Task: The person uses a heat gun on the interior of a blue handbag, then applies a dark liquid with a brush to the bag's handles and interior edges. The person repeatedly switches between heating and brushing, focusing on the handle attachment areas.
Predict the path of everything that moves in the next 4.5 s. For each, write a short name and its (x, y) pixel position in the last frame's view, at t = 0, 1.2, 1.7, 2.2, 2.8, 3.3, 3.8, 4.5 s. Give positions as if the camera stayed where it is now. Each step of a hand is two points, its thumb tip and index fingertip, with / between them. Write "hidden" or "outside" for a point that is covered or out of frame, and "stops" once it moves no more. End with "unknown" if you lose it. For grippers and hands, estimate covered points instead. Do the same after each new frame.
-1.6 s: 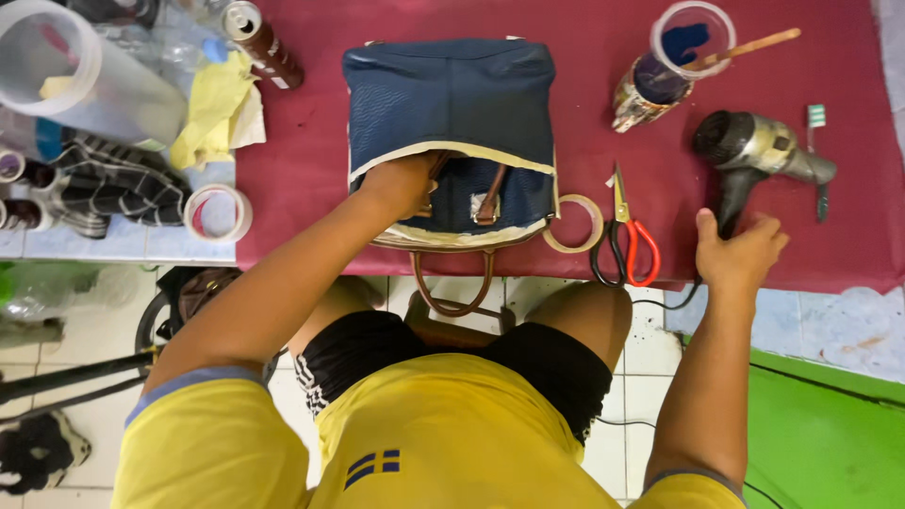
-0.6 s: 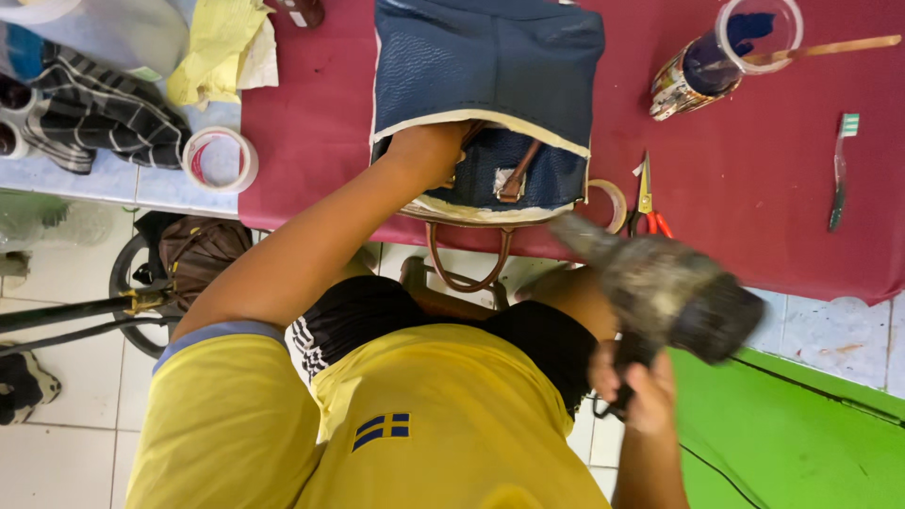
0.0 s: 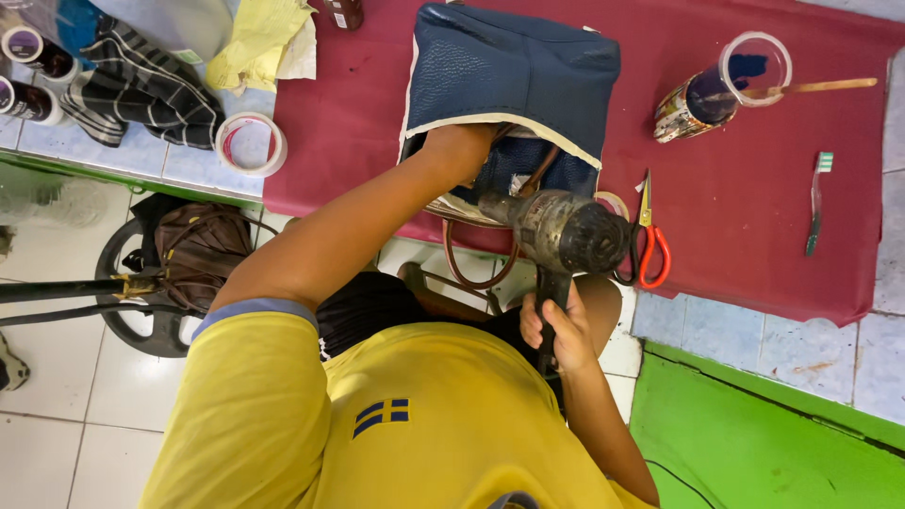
gray and black heat gun: (557, 238) (548, 223) (545, 218) (543, 223) (542, 227) (550, 239) (549, 245) (543, 243)
left hand: (492, 162)/(513, 113) (496, 159)/(508, 118) (495, 159)/(505, 122) (495, 157)/(501, 126) (494, 160)/(498, 136) (489, 159)/(488, 141) (487, 161)/(488, 140) (437, 209)/(419, 215)
right hand: (549, 311)/(541, 281) (539, 292)/(535, 267) (537, 287)/(536, 269) (534, 296)/(528, 261) (533, 297)/(524, 264) (538, 306)/(530, 275) (536, 310)/(529, 273) (529, 307)/(519, 295)

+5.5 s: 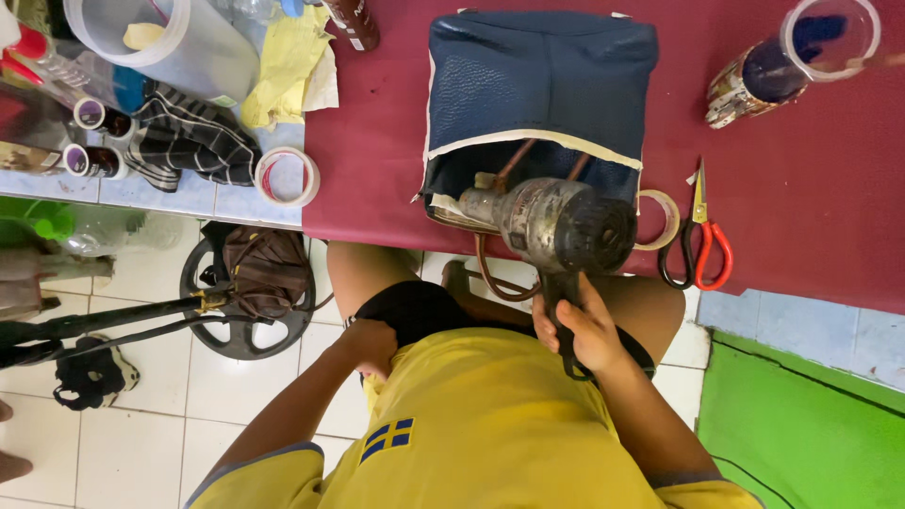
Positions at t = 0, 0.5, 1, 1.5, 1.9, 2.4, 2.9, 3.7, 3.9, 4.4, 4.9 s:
gray and black heat gun: (554, 230) (519, 181) (491, 184) (493, 179) (521, 193) (570, 224) (616, 242) (601, 212) (604, 228) (660, 282) (699, 271)
right hand: (562, 306)/(538, 286) (541, 271)/(520, 258) (515, 274)/(504, 261) (520, 268)/(511, 256) (545, 277)/(529, 265) (588, 303)/(553, 274) (621, 318)/(597, 285) (598, 291)/(579, 262) (605, 308)/(586, 279) (647, 360)/(626, 323) (674, 351)/(654, 309)

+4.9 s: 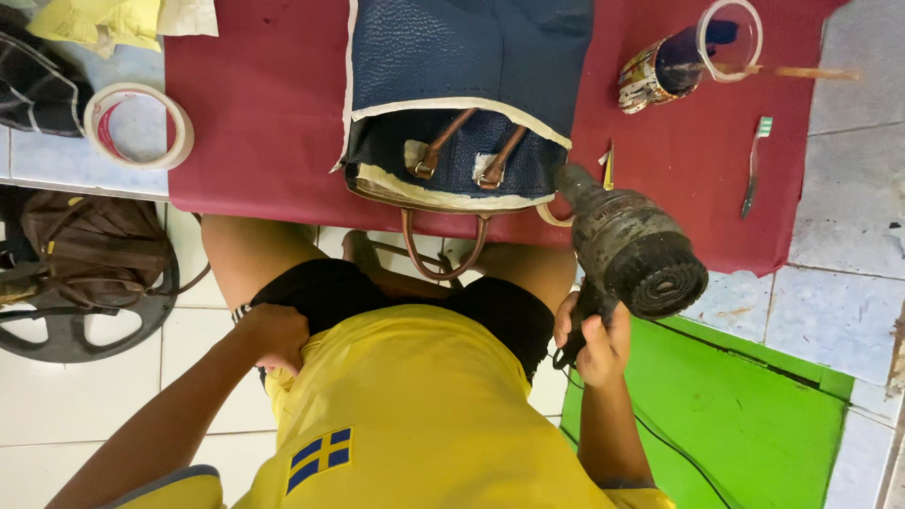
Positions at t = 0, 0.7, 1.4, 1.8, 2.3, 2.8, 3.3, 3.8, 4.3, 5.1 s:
gray and black heat gun: (624, 252) (560, 248) (507, 233) (503, 210) (482, 175) (503, 188) (513, 224) (531, 221) (517, 218) (493, 181)
right hand: (602, 326)/(582, 287) (564, 326)/(537, 292) (521, 310)/(489, 279) (516, 298)/(481, 263) (502, 271)/(467, 238) (523, 278)/(488, 247) (531, 303)/(498, 277) (543, 300)/(518, 273) (531, 300)/(501, 273) (509, 274)/(473, 245)

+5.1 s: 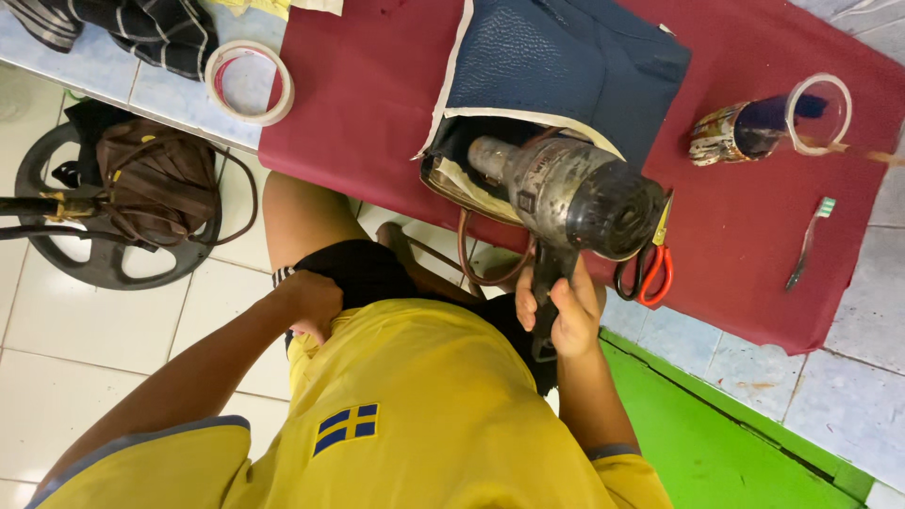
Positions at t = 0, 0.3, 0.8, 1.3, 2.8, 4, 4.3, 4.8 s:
gray and black heat gun: (571, 198) (567, 193) (571, 230) (579, 253) (576, 249) (571, 235) (572, 205) (563, 202)
right hand: (567, 288)/(536, 255) (564, 281)/(533, 246) (571, 312)/(541, 278) (573, 326)/(551, 292) (569, 323)/(544, 290) (565, 314)/(538, 282) (565, 292)/(536, 259) (561, 291)/(532, 260)

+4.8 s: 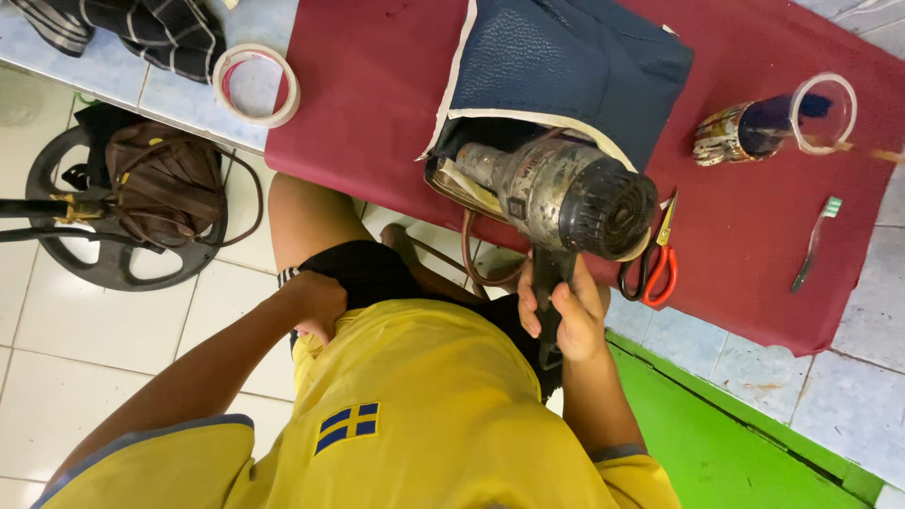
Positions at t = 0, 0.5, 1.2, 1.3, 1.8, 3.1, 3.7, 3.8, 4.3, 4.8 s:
gray and black heat gun: (566, 201) (581, 215) (609, 222) (606, 216) (579, 211) (555, 238) (563, 234) (570, 239) (571, 244) (608, 278)
right hand: (565, 290)/(535, 259) (586, 301)/(554, 271) (594, 294)/(580, 264) (593, 293)/(579, 265) (576, 296)/(547, 269) (552, 316)/(534, 286) (561, 316)/(534, 287) (567, 319)/(544, 286) (567, 321)/(546, 287) (593, 346)/(577, 318)

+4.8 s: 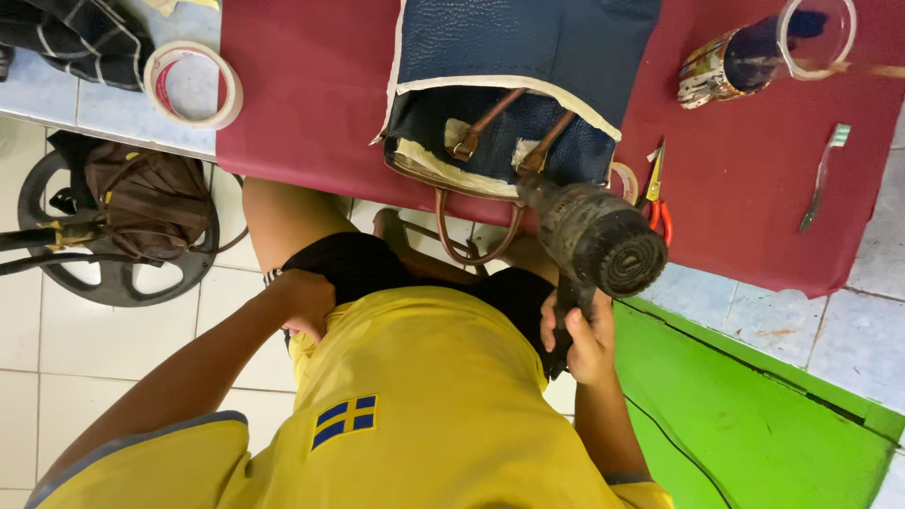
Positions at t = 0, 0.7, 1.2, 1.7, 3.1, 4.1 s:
gray and black heat gun: (593, 242) (808, 219) (758, 150) stops
left hand: (325, 350)/(302, 340) (319, 339)/(302, 342) (320, 349)/(304, 350) (320, 356)/(299, 355) (399, 198)/(401, 197) (401, 150)/(409, 153)
right hand: (579, 315)/(562, 288) (752, 266)/(757, 282) (722, 200)/(746, 214) (692, 238)/(718, 242) (564, 298)/(583, 295) (566, 296)/(584, 295)

